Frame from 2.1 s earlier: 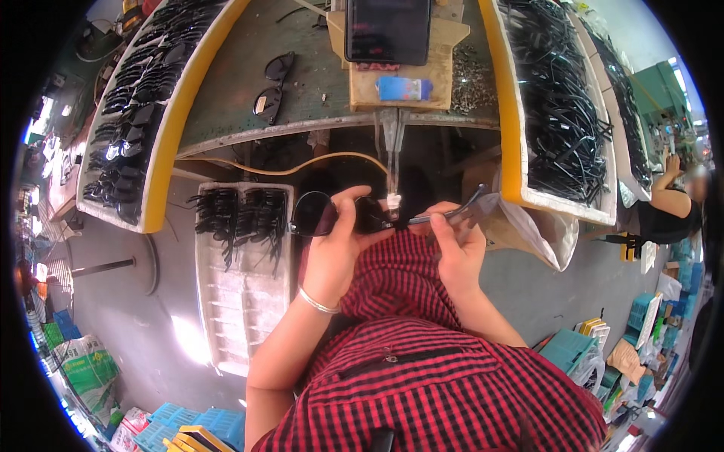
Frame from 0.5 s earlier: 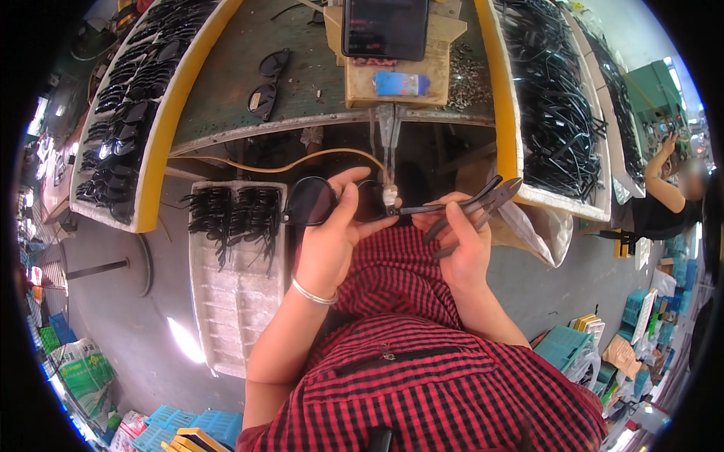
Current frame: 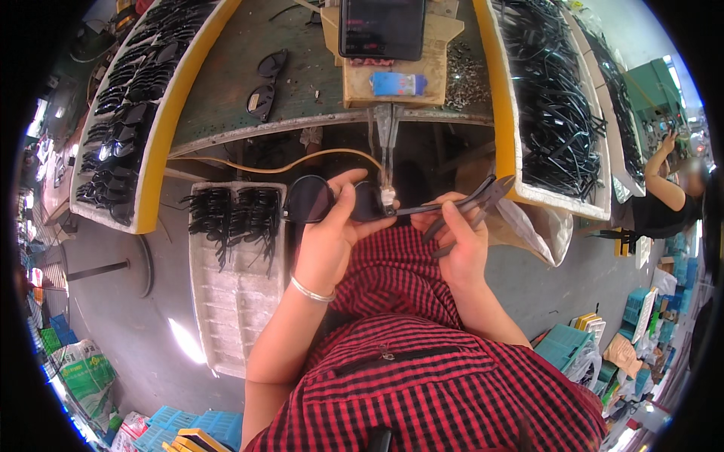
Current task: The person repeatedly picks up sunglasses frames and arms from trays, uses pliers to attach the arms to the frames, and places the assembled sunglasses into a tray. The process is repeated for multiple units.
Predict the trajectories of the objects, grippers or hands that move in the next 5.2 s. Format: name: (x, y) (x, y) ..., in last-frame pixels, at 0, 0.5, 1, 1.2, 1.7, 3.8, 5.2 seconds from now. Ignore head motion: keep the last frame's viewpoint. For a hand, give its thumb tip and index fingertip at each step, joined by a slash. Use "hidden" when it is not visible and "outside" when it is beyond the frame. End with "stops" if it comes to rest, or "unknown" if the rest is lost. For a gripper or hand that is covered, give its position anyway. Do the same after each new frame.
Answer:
cutting pliers: (475, 207) (539, 198) (534, 187) (428, 248) (475, 197) (550, 64) (579, 207)
dark sunglasses front: (335, 200) (297, 233) (263, 237) (266, 224) (241, 193) hidden (270, 85)
black temple arm: (450, 205) (517, 191) hidden hidden hidden hidden hidden
left hand: (345, 183)/(366, 173) (261, 225)/(295, 196) (265, 215)/(312, 189) (276, 200)/(323, 176) (260, 169)/(294, 163) (193, 261)/(187, 251) (232, 292)/(234, 285)
right hand: (449, 205)/(442, 198) (529, 189)/(518, 185) (508, 219)/(516, 163) (445, 262)/(444, 211) (471, 230)/(477, 182) (547, 68)/(552, 52) (573, 205)/(576, 179)

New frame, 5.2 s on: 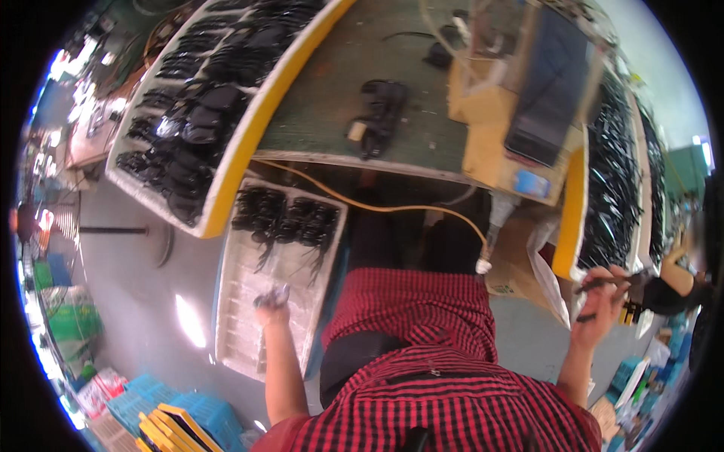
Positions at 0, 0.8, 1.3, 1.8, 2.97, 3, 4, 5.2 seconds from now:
cutting pliers: (611, 288) (523, 319) (519, 268) (524, 271) (521, 270) (521, 270) (625, 216) (632, 204)
dark sunglasses front: (271, 298) (446, 312) (435, 258) (437, 262) (434, 260) (434, 260) (461, 302) (313, 64)
black temple arm: hidden (514, 309) (510, 265) (516, 265) (511, 265) (511, 265) hidden hidden
left hand: (259, 298)/(263, 290) (461, 305)/(469, 298) (445, 247)/(453, 233) (449, 250)/(457, 231) unknown
right hand: (608, 287)/(614, 265) (498, 313)/(495, 314) (497, 268)/(492, 260) (503, 268)/(496, 260) (505, 266)/(495, 258) (505, 266)/(495, 257) (642, 203)/(630, 193) (624, 215)/(635, 206)

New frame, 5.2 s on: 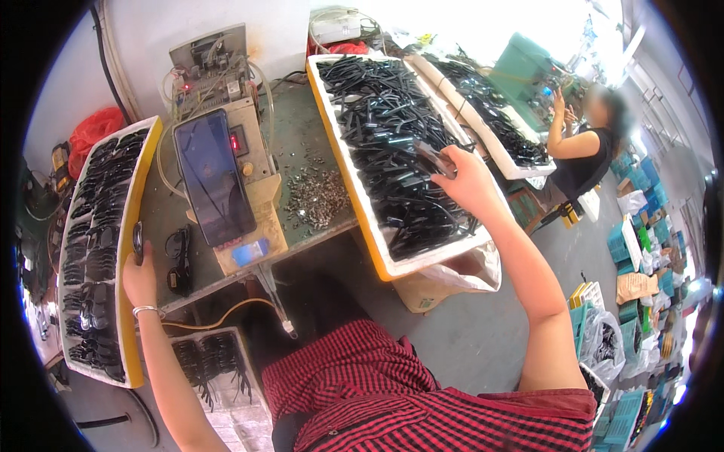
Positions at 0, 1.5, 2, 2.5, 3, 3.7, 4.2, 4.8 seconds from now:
cutting pliers: (438, 162) (311, 351) (312, 347) (321, 346) (317, 337) (350, 252) (404, 194) (412, 273)
dark sunglasses front: (138, 243) (186, 262) stops
black temple arm: hidden (287, 399) (286, 394) (279, 388) (290, 398) (230, 366) hidden hidden
left hand: (149, 242)/(142, 259) (284, 381)/(283, 364) (289, 383)/(284, 363) (286, 376)/(280, 356) (290, 372)/(296, 358) (219, 351)/(228, 336) (242, 362)/(240, 344) (225, 408)/(225, 406)
right hand: (437, 178)/(444, 160) (320, 358)/(299, 324) (328, 352)/(300, 319) (337, 353)/(303, 326) (338, 327)/(312, 312) (337, 282)/(335, 268) (431, 206)/(424, 198) (412, 269)/(391, 250)

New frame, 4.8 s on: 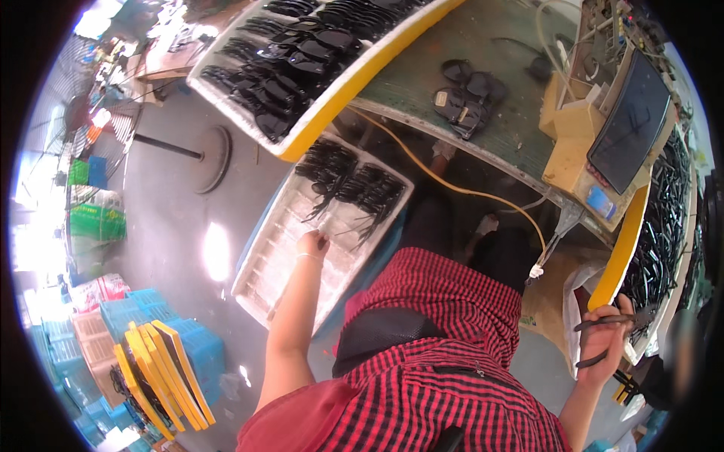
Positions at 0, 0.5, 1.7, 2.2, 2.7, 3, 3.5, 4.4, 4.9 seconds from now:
cutting pliers: (617, 328) (536, 345) (540, 328) (569, 305) (585, 305) (585, 305) (584, 306) (579, 304) (623, 326)
dark sunglasses front: hidden (335, 207) (498, 368) (480, 277) (505, 251) (506, 251) (505, 251) (494, 246) (450, 255)
black temple arm: hidden hidden hidden (542, 307) (566, 295) (565, 296) (564, 297) (559, 297) (614, 317)
left hand: (315, 229)/(318, 227) (332, 202)/(335, 212) (487, 409)/(515, 357) (491, 284)/(503, 271) (521, 254)/(528, 241) (523, 254)/(526, 238) (520, 253)/(523, 231) (506, 248)/(513, 230) (432, 232)/(457, 227)
right hand: (623, 328)/(621, 297) (546, 339)/(528, 326) (513, 344)/(507, 340) (544, 303)/(540, 301) (569, 293)/(566, 288) (570, 294)/(566, 290) (570, 295)/(565, 291) (563, 295)/(558, 293) (624, 309)/(619, 306)

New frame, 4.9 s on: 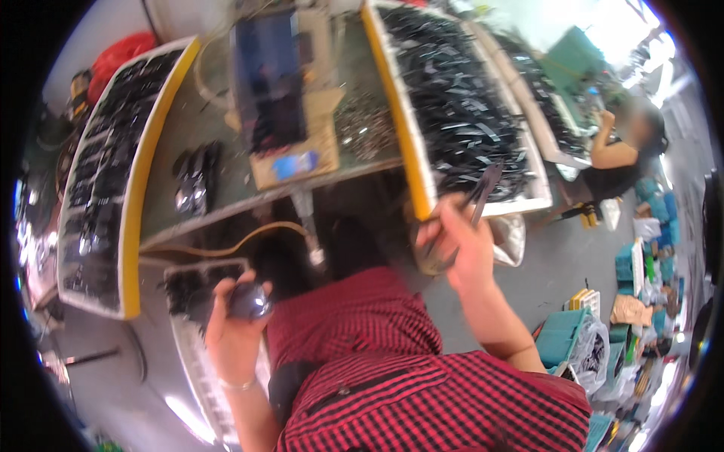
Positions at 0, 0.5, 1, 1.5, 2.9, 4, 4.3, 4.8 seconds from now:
cutting pliers: (469, 211) (448, 222) (372, 292) (457, 123) (438, 208) (494, 211) (476, 185) (475, 194)
dark sunglasses front: (197, 179) (197, 179) (197, 179) (197, 179) (172, 143) hidden hidden hidden
dark sunglasses front: (208, 179) (208, 179) (208, 179) (208, 179) (173, 143) hidden hidden hidden
dark sunglasses front: (247, 301) (238, 309) (237, 307) (218, 295) (176, 144) hidden hidden hidden
dark sunglasses front with sticker: (183, 181) (183, 181) (183, 181) (183, 181) (169, 143) hidden hidden hidden
left hand: (219, 296)/(234, 279) (240, 300)/(258, 279) (245, 293)/(263, 269) (216, 276)/(232, 283) (152, 163)/(155, 150) (141, 283)/(144, 270) (230, 315)/(231, 316) (225, 336)/(227, 332)
right hand: (452, 200)/(447, 201) (436, 245)/(434, 204) (394, 303)/(373, 271) (465, 142)/(465, 116) (423, 226)/(423, 191) (477, 220)/(480, 190) (465, 198)/(464, 172) (464, 202)/(464, 179)

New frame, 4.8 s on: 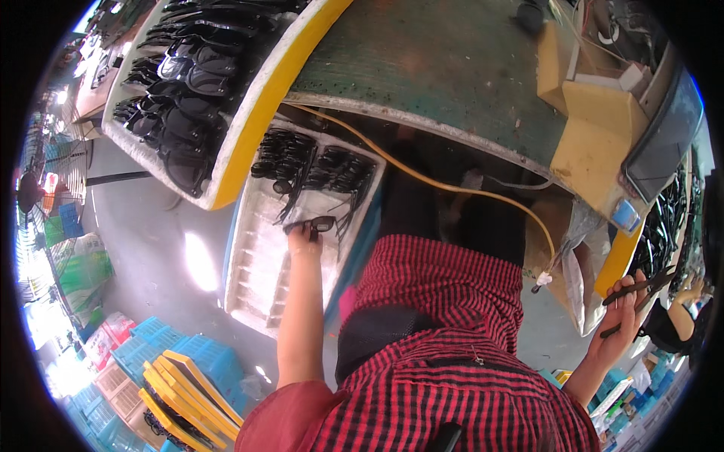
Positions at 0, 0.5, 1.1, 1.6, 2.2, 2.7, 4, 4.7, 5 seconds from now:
cutting pliers: (637, 296) (600, 321) (576, 301) (580, 295) (580, 301) (576, 300) (565, 293) (674, 276) (655, 267)
dark sunglasses front: (310, 226) (426, 395) (486, 287) (498, 248) (494, 266) (492, 266) (486, 253) (461, 307) (475, 317)
black temple arm: hidden (519, 314) (562, 297) (572, 283) (574, 288) (572, 289) (565, 283) hidden hidden
left hand: (296, 224)/(300, 220) (398, 412)/(414, 398) (500, 312)/(502, 276) (508, 262)/(519, 233) (506, 275)/(518, 241) (504, 276)/(518, 242) (494, 266)/(507, 234) (453, 325)/(469, 261) (466, 330)/(483, 278)
right hand: (630, 298)/(636, 272) (577, 344)/(579, 295) (543, 301)/(547, 294) (555, 282)/(559, 273) (559, 287)/(559, 276) (560, 288)/(560, 277) (551, 284)/(552, 272) (679, 268)/(678, 255) (662, 269)/(660, 250)

